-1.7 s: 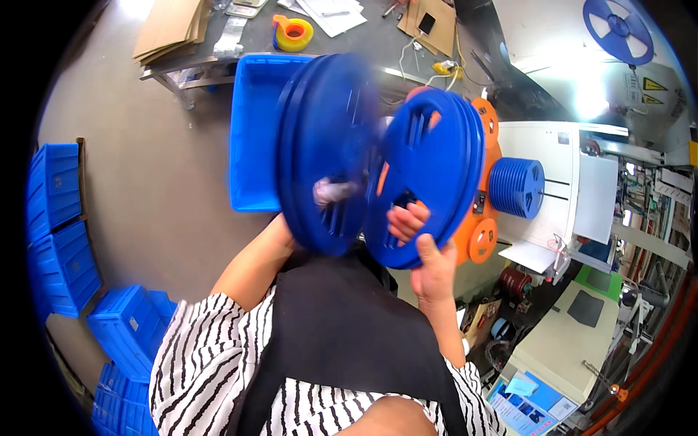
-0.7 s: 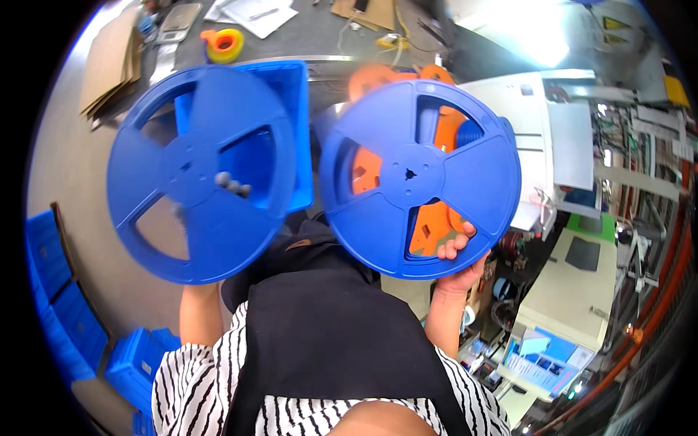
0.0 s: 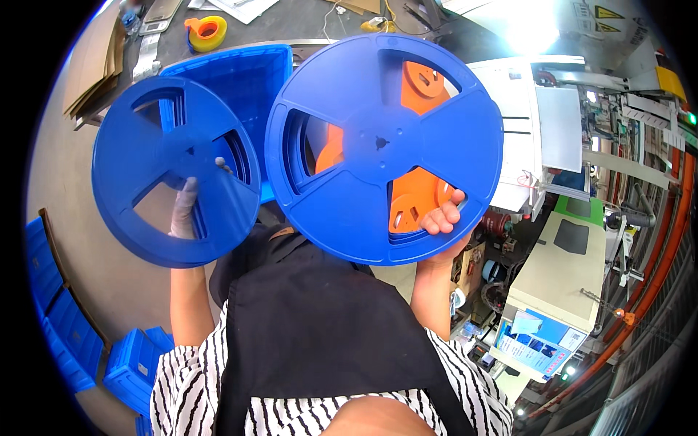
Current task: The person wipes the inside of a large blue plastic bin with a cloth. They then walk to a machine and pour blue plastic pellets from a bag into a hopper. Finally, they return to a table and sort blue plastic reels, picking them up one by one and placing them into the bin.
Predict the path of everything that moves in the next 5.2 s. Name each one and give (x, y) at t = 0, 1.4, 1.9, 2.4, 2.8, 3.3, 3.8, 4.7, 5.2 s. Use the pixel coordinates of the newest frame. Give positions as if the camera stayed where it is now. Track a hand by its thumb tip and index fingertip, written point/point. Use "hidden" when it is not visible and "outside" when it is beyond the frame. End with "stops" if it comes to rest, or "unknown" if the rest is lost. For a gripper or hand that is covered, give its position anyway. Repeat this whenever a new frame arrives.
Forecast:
small stack of blue plastic reels: (178, 171) (218, 157) (182, 172) (184, 180) (206, 158) (229, 143) (196, 157) (269, 146) (264, 148)
thin stack of blue plastic reels: (384, 148) (403, 150) (417, 138) (386, 118) (337, 97) hidden hidden hidden hidden
left hand: (197, 179)/(214, 159) (213, 182)/(250, 151) (167, 202)/(201, 169) (196, 203)/(213, 184) (236, 179)/(248, 160) (218, 181)/(235, 175) (204, 182)/(216, 178) (258, 142)/(259, 154) (256, 154)/(247, 163)
right hand: (484, 215)/(456, 188) (479, 198)/(451, 185) (490, 211)/(471, 190) (478, 179)/(453, 157) (392, 178)/(363, 140) (186, 267)/(178, 199) (187, 220)/(185, 181) (288, 173)/(288, 165) (442, 156)/(453, 152)

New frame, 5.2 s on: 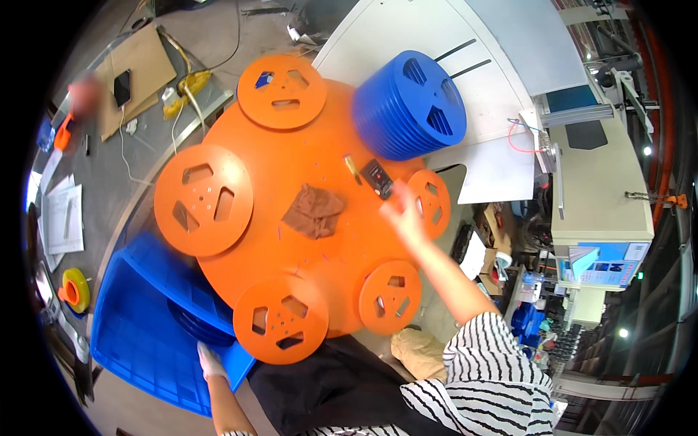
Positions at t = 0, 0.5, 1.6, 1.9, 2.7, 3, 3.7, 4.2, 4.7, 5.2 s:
tall stack of blue plastic reels: (410, 106) (421, 105) (310, 352) outside outside outside outside outside outside outside
left hand: (200, 343)/(205, 343) (242, 397)/(241, 397) (230, 397)/(226, 386) outside/(155, 429) outside outside unknown
right hand: (383, 210)/(398, 187) (405, 161)/(401, 147) (417, 330)/(383, 321) outside outside outside outside outside outside outside

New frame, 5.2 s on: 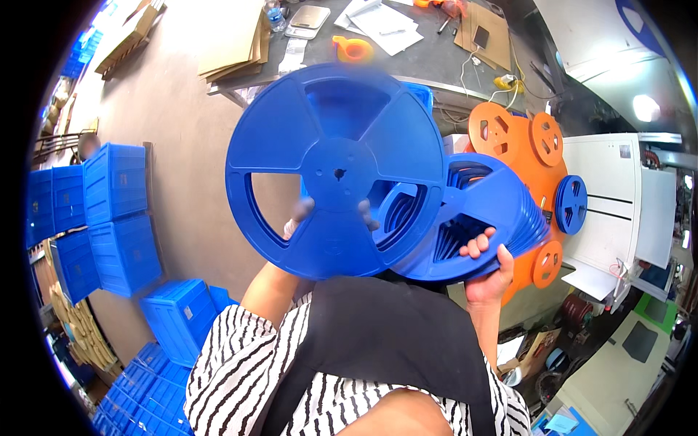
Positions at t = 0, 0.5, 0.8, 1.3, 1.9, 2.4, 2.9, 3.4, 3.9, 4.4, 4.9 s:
tall stack of blue plastic reels: (464, 218) (485, 210) (496, 206) (499, 201) (473, 212) (460, 233) (440, 251) (442, 264) (462, 273) (450, 252) (457, 250)
small bunch of blue plastic reels: (337, 171) (313, 158) (301, 148) (441, 193) (354, 163) (336, 162) (366, 181) (383, 174) stops
single blue plastic reel: (347, 162) (347, 162) (347, 162) (347, 162) (347, 162) (347, 162) (347, 162) (347, 162) (349, 163) (370, 161) (372, 163)
left hand: (314, 203)/(359, 191) (285, 187)/(326, 177) (281, 167)/(321, 145) (426, 216)/(415, 167) (349, 186)/(379, 180) (318, 176)/(342, 171) (372, 185)/(372, 188) (362, 184)/(358, 175) (329, 160)/(316, 150) (374, 180)/(373, 179) (378, 177)/(367, 178)
right hand: (503, 248)/(490, 231) (543, 284)/(530, 269) (553, 290)/(539, 276) (499, 248)/(476, 228) (494, 244)/(479, 227) (504, 263)/(492, 251) (468, 285)/(454, 279) (487, 284)/(466, 287) (516, 268)/(496, 279) (505, 257)/(485, 264) (511, 271)/(489, 272)

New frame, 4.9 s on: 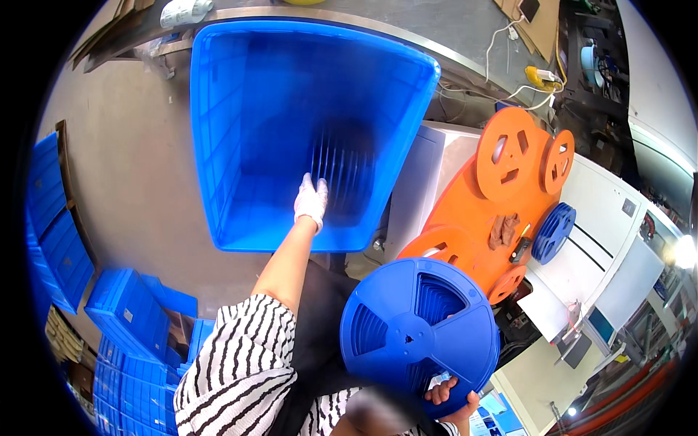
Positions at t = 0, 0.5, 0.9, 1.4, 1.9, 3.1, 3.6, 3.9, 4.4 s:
tall stack of blue plastic reels: (419, 338) (418, 343) (413, 343) (411, 342) (407, 342) (410, 346) (467, 368) (471, 379) (505, 393)
left hand: (322, 181)/(306, 174) (317, 179)/(295, 170) (326, 192)/(324, 175) (327, 193)/(322, 181) (321, 199)/(321, 184) (315, 201)/(303, 186) (378, 331)/(388, 299) (465, 398)/(497, 374) (463, 393)/(479, 355)
right hand: (475, 393)/(451, 383) (466, 397)/(445, 386) (460, 397)/(439, 387) (456, 400)/(435, 389) (452, 400)/(431, 388) (452, 401)/(432, 390) (505, 420)/(489, 418) (509, 419)/(490, 421) (518, 426)/(503, 420)

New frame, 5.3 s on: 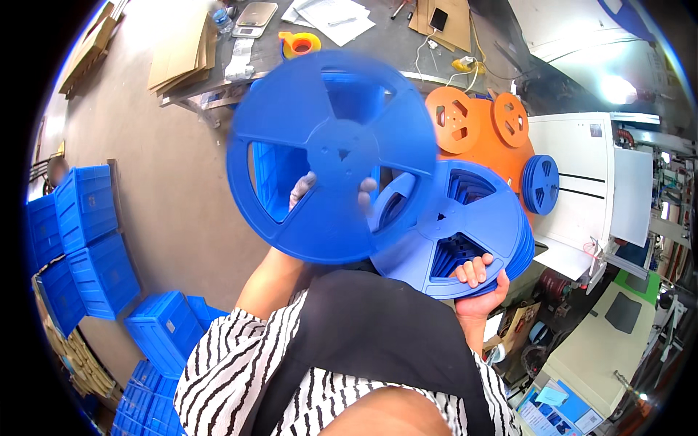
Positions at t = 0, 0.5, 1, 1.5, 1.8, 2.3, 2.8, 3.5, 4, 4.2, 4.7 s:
tall stack of blue plastic reels: (453, 228) (453, 236) (459, 236) (468, 216) (485, 200) (491, 192) (475, 206) (490, 227) (523, 205) (521, 204) (529, 197)
small bunch of blue plastic reels: (333, 157) (348, 165) (350, 166) (249, 155) (252, 164) (272, 163) (359, 166) (323, 169) (259, 154) (263, 156) (266, 155)
left hand: (320, 183)/(353, 162) (331, 206)/(324, 144) (326, 199)/(311, 136) (226, 179)/(278, 152) (228, 191)/(284, 154) (316, 185)/(324, 153) (395, 210)/(408, 181) (300, 201)/(362, 187) (235, 202)/(257, 165) (241, 201)/(267, 165) (242, 196)/(282, 157)
right hand: (504, 270)/(490, 261) (503, 273)/(489, 263) (504, 276)/(490, 269) (534, 298)/(520, 293) (553, 298)/(541, 292) (559, 300)/(546, 290) (483, 255)/(459, 215) (552, 302)/(538, 290) (560, 336)/(549, 324) (559, 339)/(547, 328) (565, 349)/(554, 339)

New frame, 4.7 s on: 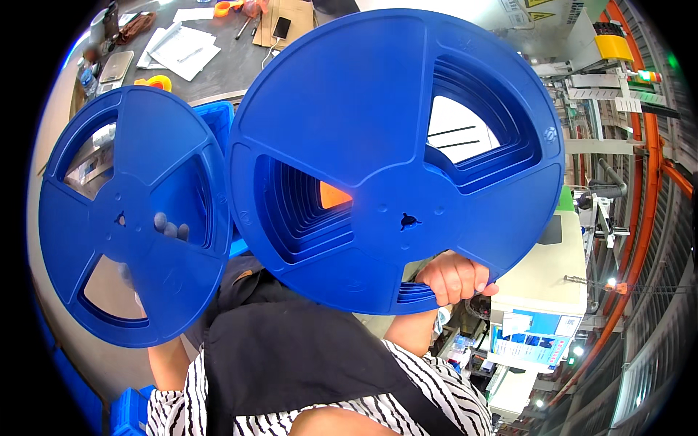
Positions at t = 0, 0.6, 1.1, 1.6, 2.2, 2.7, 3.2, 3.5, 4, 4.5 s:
tall stack of blue plastic reels: (397, 169) (397, 151) (379, 156) (363, 181) (457, 156) (437, 144) (312, 222) (283, 236) (265, 227) (278, 226)
small bunch of blue plastic reels: (133, 217) (132, 222) (214, 187) (200, 179) (140, 226) (144, 227) (147, 227) (145, 236) (178, 219) (204, 218)
left hand: (125, 268)/(147, 214) (126, 269)/(145, 217) (244, 226)/(257, 205) (246, 223)/(270, 198) (129, 268)/(157, 221) (131, 287)/(159, 237) (133, 269)/(160, 221) (133, 255)/(160, 226) (179, 224)/(169, 225) (187, 242)/(194, 229)
right hand: (496, 291)/(479, 287) (507, 260)/(494, 252) (376, 314)/(347, 268) (393, 258)/(364, 226) (527, 287)/(519, 284) (536, 292)/(521, 282) (358, 211)/(335, 212) (323, 219)/(306, 226) (288, 253)/(287, 253) (309, 232)/(307, 243)

